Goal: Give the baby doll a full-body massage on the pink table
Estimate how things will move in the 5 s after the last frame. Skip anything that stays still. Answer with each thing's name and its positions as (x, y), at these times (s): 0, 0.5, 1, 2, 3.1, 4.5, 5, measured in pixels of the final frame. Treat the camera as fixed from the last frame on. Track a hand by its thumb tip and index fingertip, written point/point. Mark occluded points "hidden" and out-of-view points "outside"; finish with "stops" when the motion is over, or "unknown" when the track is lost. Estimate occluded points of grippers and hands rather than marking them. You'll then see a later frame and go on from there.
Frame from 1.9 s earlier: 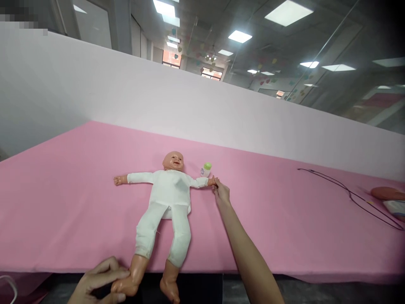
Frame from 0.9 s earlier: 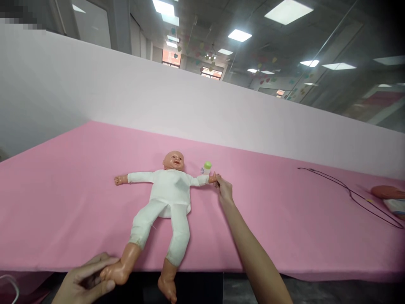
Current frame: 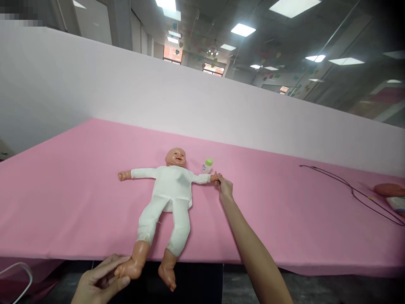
left hand: (130, 278)/(130, 263) (164, 188)/(162, 181) (136, 271)/(135, 257) (149, 229)/(148, 220) (165, 185)/(164, 181) (133, 178)/(129, 177) (154, 160)/(150, 160)
right hand: (216, 170)/(217, 178) (188, 174)/(186, 178) (213, 167)/(214, 175) (203, 165)/(202, 172) (187, 175)/(186, 181) (189, 271)/(188, 242) (213, 233)/(208, 217)

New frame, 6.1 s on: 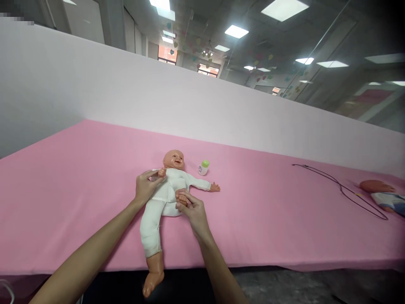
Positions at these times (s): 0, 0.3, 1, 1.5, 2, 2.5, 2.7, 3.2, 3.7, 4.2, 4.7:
left hand: (164, 175)/(162, 171) (139, 162)/(137, 166) (143, 163)/(140, 164) (167, 179)/(167, 175) (141, 162)/(139, 164) (155, 169)/(153, 168) (138, 161)/(136, 165) (167, 180)/(168, 175) (146, 163)/(144, 163) (146, 163)/(143, 160) (130, 167)/(125, 168)
right hand: (176, 205)/(178, 196) (189, 277)/(189, 252) (182, 263)/(183, 243) (175, 202)/(176, 194) (186, 270)/(185, 247) (180, 226)/(181, 215) (182, 279)/(181, 256) (173, 203)/(175, 194) (187, 263)/(186, 243) (191, 237)/(191, 221) outside/(204, 284)

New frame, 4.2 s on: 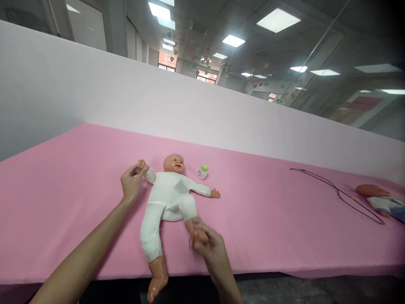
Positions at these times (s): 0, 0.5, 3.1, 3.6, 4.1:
baby doll in white bodysuit: (169, 201) (167, 201) (165, 215) (166, 203) (167, 203)
left hand: (147, 167)/(144, 164) (130, 171)/(125, 172) (155, 175)/(160, 176) unknown
right hand: (191, 243)/(191, 226) outside/(204, 292) (182, 183)/(188, 168) (176, 183)/(177, 172) (187, 186)/(185, 194)

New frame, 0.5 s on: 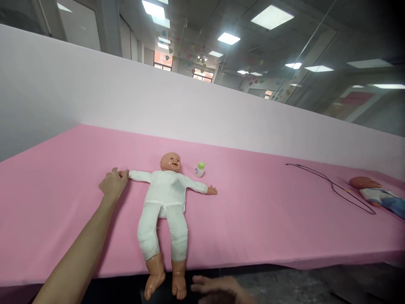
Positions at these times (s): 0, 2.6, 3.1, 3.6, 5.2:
baby doll in white bodysuit: (165, 199) (162, 212) (164, 201) stops
left hand: (127, 170)/(122, 172) (151, 173)/(157, 174) unknown
right hand: outside/(202, 284) (178, 180)/(184, 165) (172, 181)/(173, 170) (184, 183)/(182, 191) (193, 166)/(194, 158)

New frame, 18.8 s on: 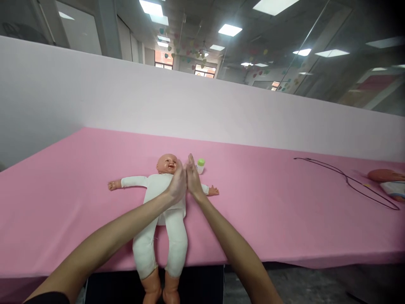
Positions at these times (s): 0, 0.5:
left hand: (179, 158)/(194, 156) (166, 163)/(181, 159)
right hand: (185, 167)/(188, 154) (144, 200)/(158, 168)

